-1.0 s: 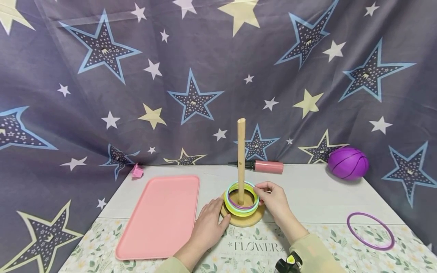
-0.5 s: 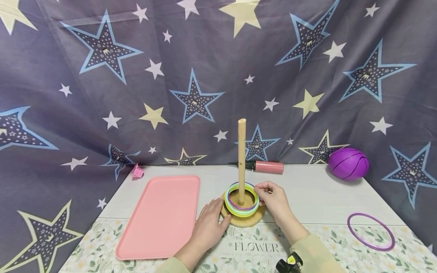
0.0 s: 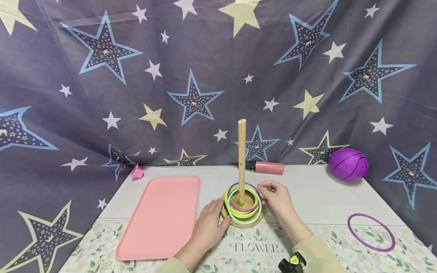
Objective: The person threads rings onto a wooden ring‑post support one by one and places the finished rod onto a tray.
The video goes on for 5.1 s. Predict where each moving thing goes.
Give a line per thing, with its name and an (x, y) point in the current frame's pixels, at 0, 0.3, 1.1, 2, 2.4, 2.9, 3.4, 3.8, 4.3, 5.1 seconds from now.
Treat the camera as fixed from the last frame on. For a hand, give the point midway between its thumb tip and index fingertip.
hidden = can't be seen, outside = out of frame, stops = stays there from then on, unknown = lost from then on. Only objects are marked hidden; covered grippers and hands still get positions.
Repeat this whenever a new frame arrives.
right hand: (253, 186) (259, 185) (291, 186) (345, 194) (360, 199) (372, 203) (378, 212) (379, 214) (379, 216) (375, 223)

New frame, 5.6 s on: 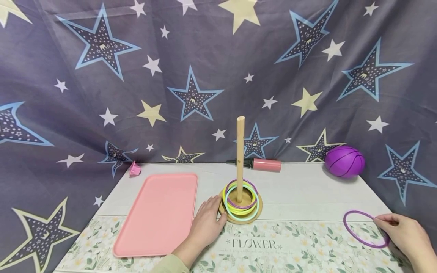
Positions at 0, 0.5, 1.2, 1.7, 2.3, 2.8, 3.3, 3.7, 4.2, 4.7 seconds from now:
purple plastic ring: (366, 229) (365, 228) (361, 219) (360, 209) (352, 194) (339, 176) (321, 161) (303, 151) (281, 139) (264, 136)
right hand: (371, 221) (370, 216) (373, 209) (367, 200) (358, 185) (346, 166) (328, 151) (311, 141) (290, 129) (273, 124)

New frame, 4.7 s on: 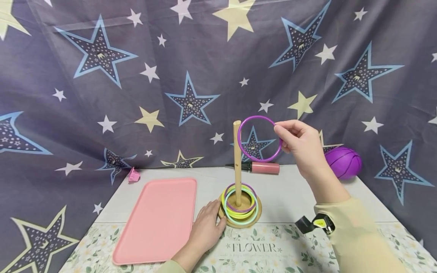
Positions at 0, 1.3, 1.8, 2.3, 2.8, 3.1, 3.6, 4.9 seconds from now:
purple plastic ring: (260, 139) (245, 140) (244, 145) (242, 152) (242, 161) (242, 166) (243, 176) (242, 197)
right hand: (269, 127) (254, 130) (253, 136) (252, 143) (251, 151) (251, 157) (250, 167) (248, 186)

